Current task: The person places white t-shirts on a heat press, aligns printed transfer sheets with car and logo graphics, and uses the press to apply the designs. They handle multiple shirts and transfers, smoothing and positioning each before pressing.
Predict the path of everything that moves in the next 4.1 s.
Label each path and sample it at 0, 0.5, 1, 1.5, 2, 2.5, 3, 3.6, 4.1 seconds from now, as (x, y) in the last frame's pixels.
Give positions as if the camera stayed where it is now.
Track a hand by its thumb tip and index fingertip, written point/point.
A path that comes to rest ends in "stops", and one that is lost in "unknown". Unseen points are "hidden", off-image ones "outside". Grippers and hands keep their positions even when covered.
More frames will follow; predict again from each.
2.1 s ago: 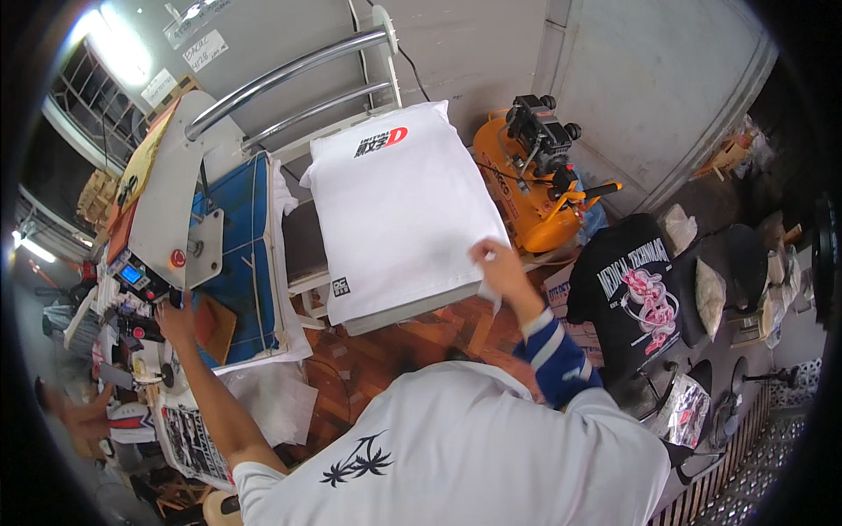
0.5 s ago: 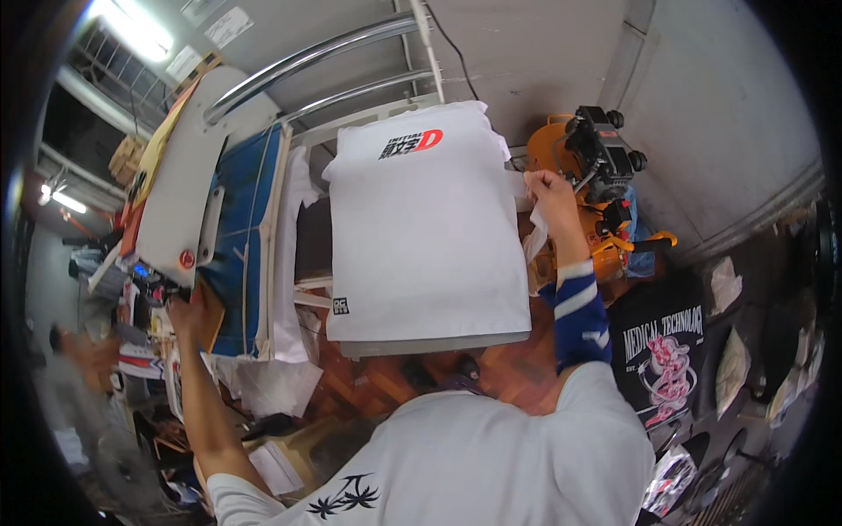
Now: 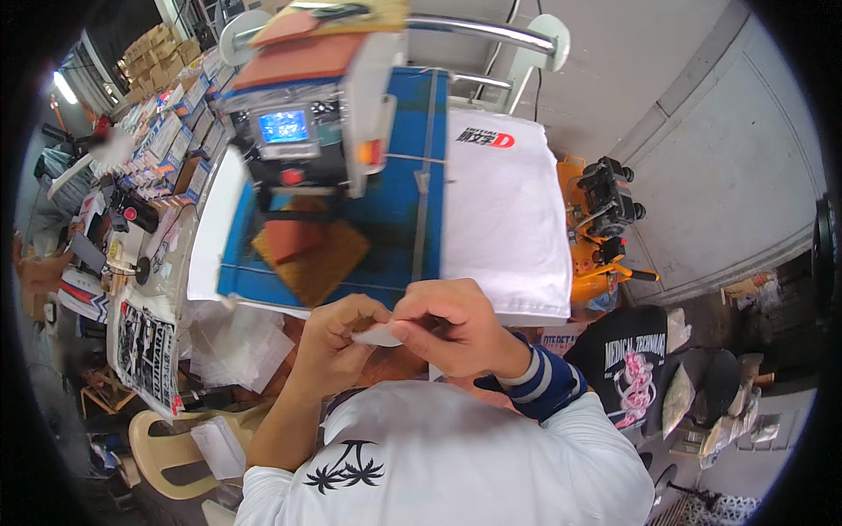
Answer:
heat press head with blue plate: (322, 164) (322, 164) (495, 130) (504, 138) (485, 152) stops
white t-shirt with Initial D logo: (214, 230) (214, 230) (214, 230) (214, 230) (248, 202) (250, 214) (237, 72) (276, 190) (309, 202)
clear transfer film scraps: (378, 335) (246, 346) (236, 323) hidden hidden hidden hidden hidden hidden
left hand: (380, 335)/(381, 305) (259, 363)/(257, 354) (244, 336)/(241, 342) (250, 338)/(260, 345) (199, 280)/(205, 284) (186, 278)/(187, 282) (134, 119)/(147, 107) (203, 202)/(203, 199) (262, 131)/(260, 131)
right hand: (391, 323)/(392, 324) (233, 305)/(242, 303) (535, 152)/(604, 146) (544, 161)/(632, 169) (448, 196)/(479, 189) (378, 298)/(382, 301) (416, 31)/(413, 33) (338, 211)/(349, 212) (401, 155)/(392, 130)

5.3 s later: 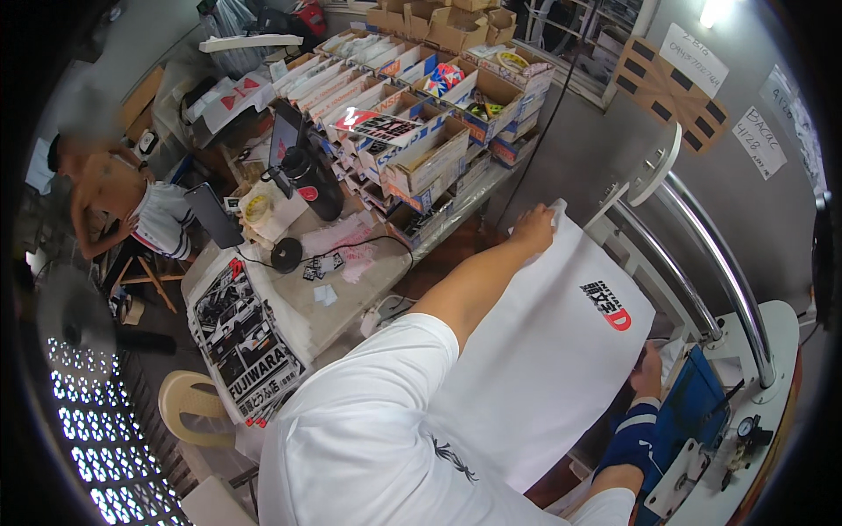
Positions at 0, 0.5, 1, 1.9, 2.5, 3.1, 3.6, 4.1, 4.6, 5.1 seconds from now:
white t-shirt with Initial D logo: (553, 348) (541, 345) (555, 338) (558, 347) (575, 343) (584, 336) (579, 333) (573, 344) stops
small black DC logo transfer: (333, 262) (333, 262) (333, 262) (333, 262) (333, 262) (333, 262) (333, 262) (333, 262) (379, 296) (479, 414)
left hand: (553, 229)/(553, 214) (560, 202)/(553, 201) (588, 238)/(588, 230) (550, 228)/(548, 224) (488, 347)/(475, 345) (501, 380)/(514, 350) (348, 327)/(349, 323) (338, 265)/(334, 257) (368, 295)/(371, 292) (466, 402)/(480, 410)
right hand: (649, 338)/(642, 337) (663, 320)/(663, 320) (641, 290)/(645, 291) (672, 320)/(676, 328) (597, 438)/(593, 432) (614, 407)/(619, 401) (566, 417)/(575, 409) (484, 409)/(486, 403) (479, 427)/(481, 422) (488, 416)/(491, 409)

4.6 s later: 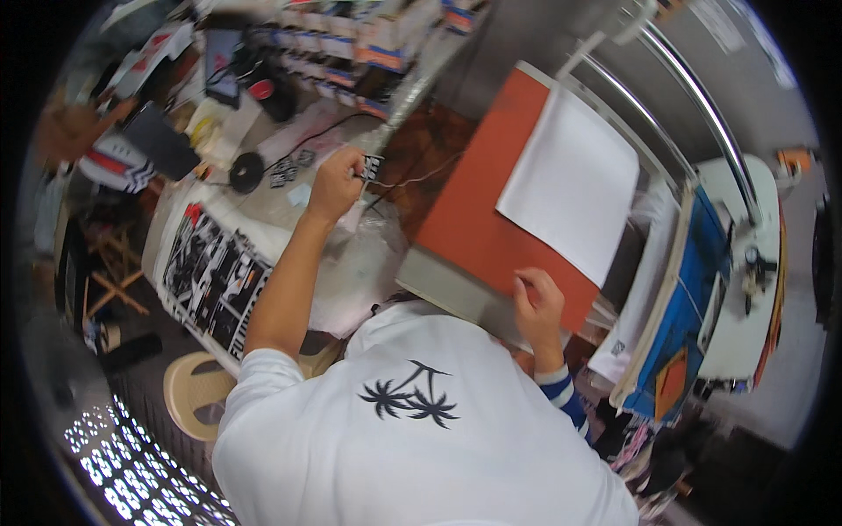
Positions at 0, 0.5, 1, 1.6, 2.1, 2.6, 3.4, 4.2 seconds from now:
small black DC logo transfer: (371, 167) (523, 259) (531, 245) (551, 215) (560, 227) (530, 197) stops
left hand: (355, 174)/(359, 167) (503, 251)/(520, 255) (521, 239)/(516, 238) (506, 210)/(497, 207) (506, 210)/(501, 211) (480, 191)/(498, 191) (489, 187)/(517, 188) (489, 187)/(515, 190)
right hand: (520, 279)/(519, 273) (525, 263)/(523, 258) (536, 251)/(532, 247) (557, 218)/(556, 219) (565, 231)/(565, 231) (539, 200)/(545, 196) (529, 199)/(533, 191) (530, 200)/(534, 191)

